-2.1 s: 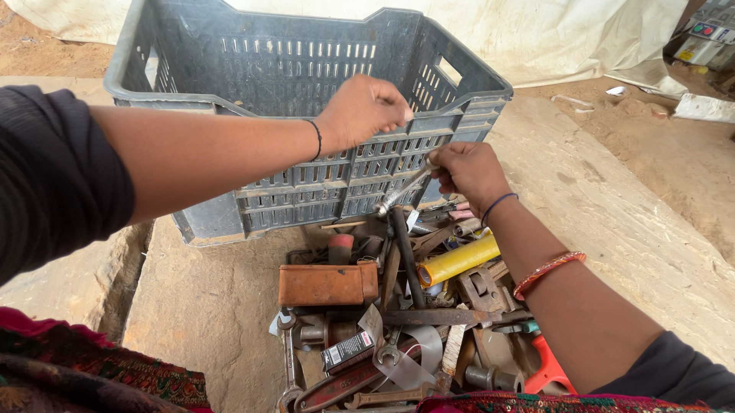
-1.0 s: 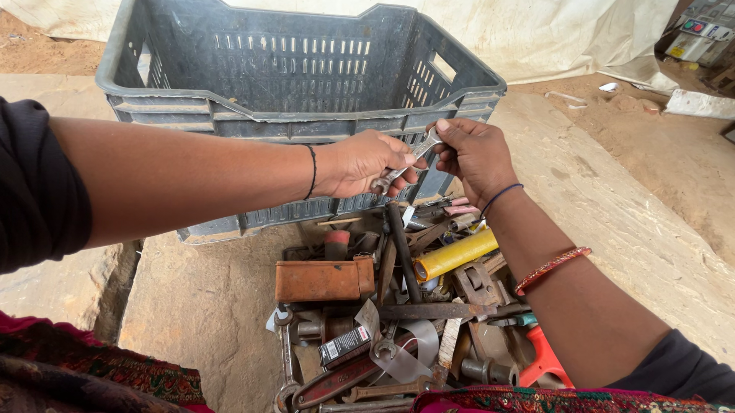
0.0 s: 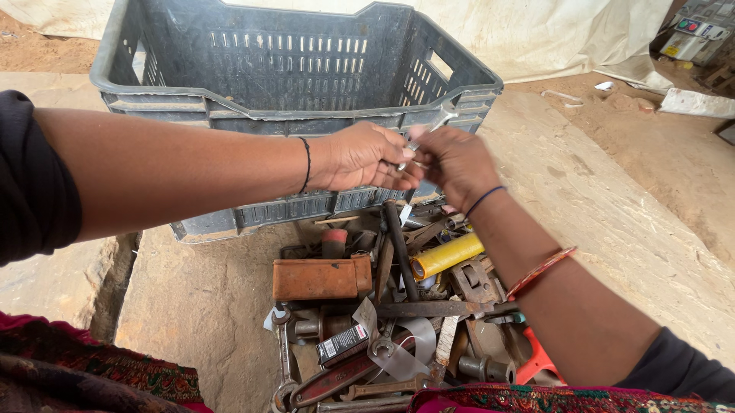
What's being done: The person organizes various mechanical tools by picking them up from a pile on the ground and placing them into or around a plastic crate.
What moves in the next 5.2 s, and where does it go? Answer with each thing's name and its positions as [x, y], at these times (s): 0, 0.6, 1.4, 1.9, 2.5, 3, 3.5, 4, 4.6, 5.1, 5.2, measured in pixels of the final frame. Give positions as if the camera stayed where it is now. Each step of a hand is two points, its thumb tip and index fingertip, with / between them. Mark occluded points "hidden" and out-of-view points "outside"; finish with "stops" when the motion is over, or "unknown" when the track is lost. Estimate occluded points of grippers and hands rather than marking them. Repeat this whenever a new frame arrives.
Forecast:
small shiny silver spanner: [425, 135] [420, 146] [400, 128] [388, 109] [390, 105] [394, 79] [420, 65] hidden hidden hidden hidden
left hand: [409, 152]/[418, 157] [407, 178]/[408, 186] [409, 103]/[404, 118] [385, 83]/[380, 96] [373, 73]/[374, 94] [383, 46]/[371, 73] [363, 45]/[353, 87] [362, 47]/[351, 90] [367, 52]/[351, 95] [371, 61]/[354, 102] [372, 64]/[355, 104]
right hand: [418, 129]/[428, 139] [444, 118]/[439, 126] [401, 138]/[396, 153] [408, 140]/[408, 155] [422, 117]/[413, 136] [418, 105]/[410, 115] [431, 66]/[432, 74] [428, 92]/[434, 88] [408, 73]/[413, 80] [422, 186]/[419, 193] [417, 214]/[415, 218]

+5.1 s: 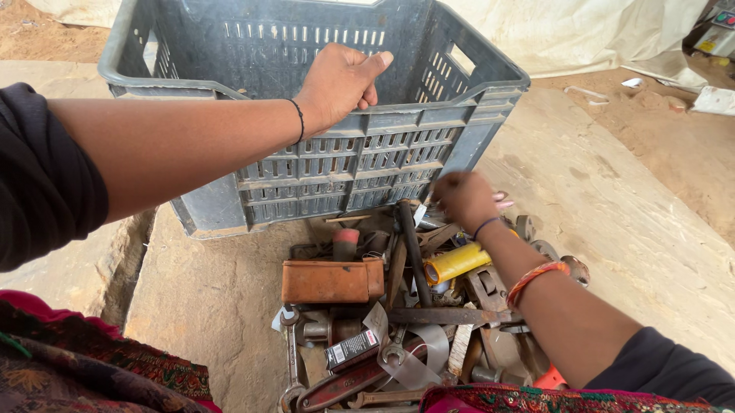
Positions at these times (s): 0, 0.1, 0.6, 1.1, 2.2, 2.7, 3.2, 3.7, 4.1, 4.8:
rusty brown open-ended spanner: hidden hidden hidden [451, 193] [438, 158] [434, 157] [433, 171] [431, 174] [431, 167] [407, 149]
left hand: [388, 56]/[370, 99] [390, 60]/[371, 101] [388, 66]/[370, 102] [388, 67]/[368, 103] [418, 177]/[412, 194] [417, 178]/[413, 193] [411, 197]/[394, 210] [414, 211]/[402, 219] [400, 214]/[381, 206] [422, 117]/[417, 132]
right hand: [437, 186]/[433, 193] [431, 215]/[428, 219] [424, 247]/[427, 244] [437, 189]/[447, 197] [481, 110]/[481, 136] [429, 148]/[441, 166] [465, 134]/[469, 156] [438, 152]/[445, 173] [422, 172]/[413, 172] [411, 157]/[395, 180]

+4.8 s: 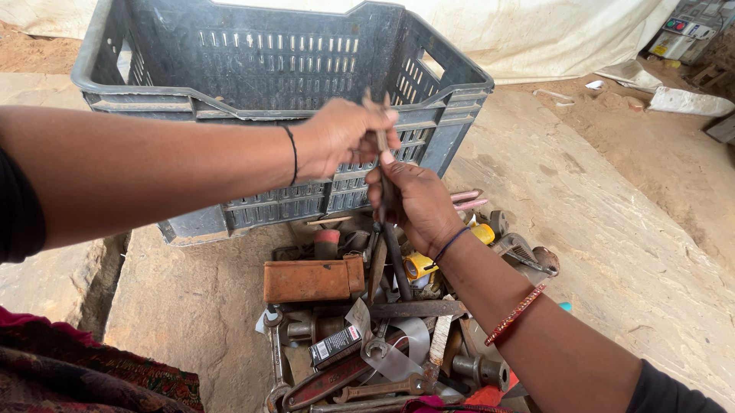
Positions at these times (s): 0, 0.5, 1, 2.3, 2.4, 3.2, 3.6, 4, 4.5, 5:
rusty brown open-ended spanner: [382, 149] [371, 130] [389, 108] [375, 121] [374, 120] [363, 68] [405, 60] hidden hidden hidden
left hand: [395, 118]/[391, 133] [364, 63]/[376, 109] [390, 103]/[378, 126] [375, 72]/[374, 96] [364, 56]/[367, 95] [362, 17]/[355, 65] [351, 37]/[344, 82] [350, 28]/[334, 88] [351, 26]/[328, 84] [355, 30]/[332, 93]
right hand: [386, 156]/[372, 180] [376, 174]/[369, 180] [396, 144]/[389, 154] [380, 157]/[374, 167] [380, 156]/[373, 166] [372, 99]/[362, 107] [408, 67]/[408, 79] [413, 94]/[422, 100] [411, 86]/[417, 83] [438, 91]/[434, 96]

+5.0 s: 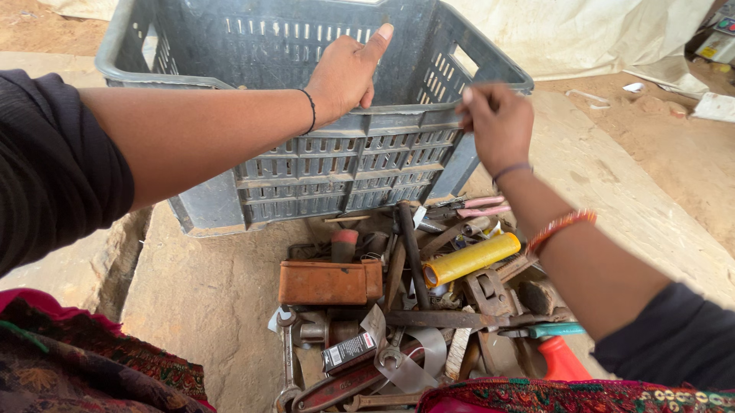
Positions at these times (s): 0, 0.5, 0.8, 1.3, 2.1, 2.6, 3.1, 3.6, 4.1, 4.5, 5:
worn grey open-ended spanner: hidden hidden hidden hidden hidden hidden hidden hidden [454, 223] [421, 231] [418, 221]
yellow plastic tube: [472, 259] [472, 259] [472, 259] [472, 259] [499, 297] [474, 352] [453, 325] stops
black-handled hammer: [413, 256] [413, 256] [413, 256] [413, 256] [413, 256] [421, 273] [422, 279] [423, 247] [420, 239] [420, 255] [420, 255]
left hand: [387, 30]/[358, 94] [395, 41]/[362, 101] [400, 47]/[362, 105] [406, 53]/[364, 107] [396, 267]/[403, 249] [410, 284]/[429, 266] [406, 284]/[432, 284] [405, 285]/[410, 286] [423, 279]/[413, 273] [440, 231]/[428, 239] [427, 221]/[424, 224]
right hand: [469, 95]/[465, 100] [436, 224]/[431, 221] [444, 236]/[441, 229] [489, 229]/[493, 225] [472, 307]/[468, 259] [468, 336]/[456, 327] [463, 309]/[446, 294] [448, 302]/[449, 300] [465, 224]/[460, 212] [445, 215]/[446, 208] [422, 279]/[423, 276]

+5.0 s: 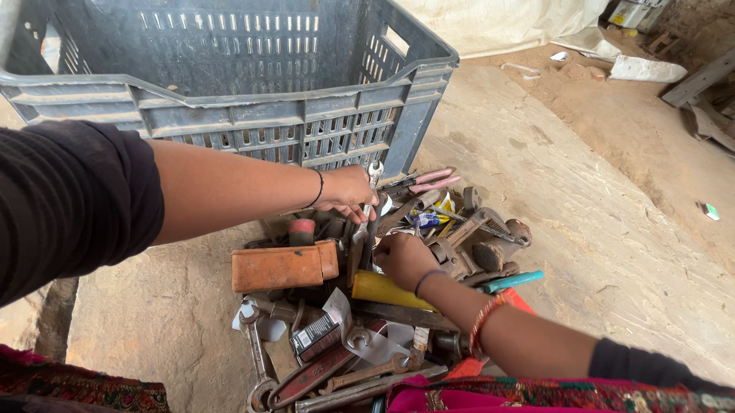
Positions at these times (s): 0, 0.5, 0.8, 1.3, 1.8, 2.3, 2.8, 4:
worn grey open-ended spanner: [367, 202] [353, 215] [352, 215] [340, 207] [327, 195] [336, 196] [344, 176] [362, 148]
left hand: [376, 200]/[374, 204] [365, 204]/[366, 209] [359, 213]/[360, 218] [353, 198]/[346, 211] [346, 183]/[340, 199] [343, 195]/[347, 201] [353, 151]/[352, 170] [368, 126]/[372, 143]
right hand: [379, 258]/[380, 255] [388, 277]/[391, 278] [386, 274]/[385, 270] [375, 257]/[381, 259] [351, 176]/[348, 183] [360, 170]/[361, 175] [362, 136]/[364, 149] [366, 106]/[373, 120]

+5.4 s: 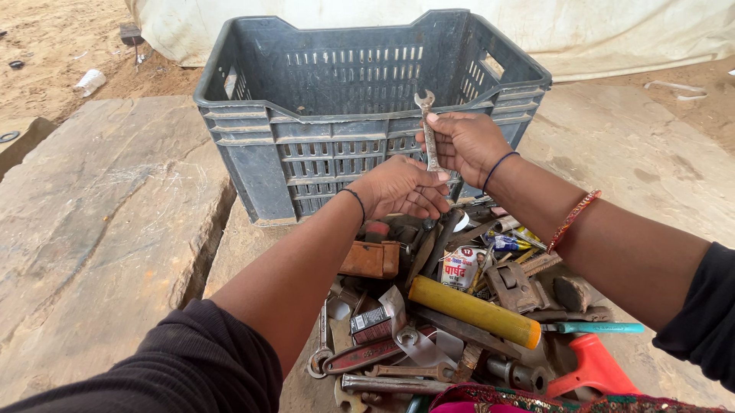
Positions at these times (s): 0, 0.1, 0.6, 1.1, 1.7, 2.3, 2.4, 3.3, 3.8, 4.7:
worn grey open-ended spanner: [430, 140] [433, 139] [426, 116] [429, 112] [419, 77] [425, 71] [423, 73] [455, 59] [431, 87] hidden
left hand: [446, 177]/[442, 191] [449, 178]/[446, 193] [439, 161]/[436, 173] [435, 119]/[417, 145] [382, 31]/[420, 66] [418, 44]/[428, 61] [405, 36]/[424, 64] [448, 34]/[445, 48] [431, 73]/[429, 80] [435, 97]/[432, 102]
right hand: [433, 116]/[426, 125] [435, 112]/[429, 122] [422, 131]/[423, 137] [438, 119]/[429, 127] [443, 102]/[433, 101] [440, 112]/[444, 95] [443, 109]/[441, 109] [468, 80]/[466, 84] [485, 84]/[482, 83] [479, 87]/[474, 90]

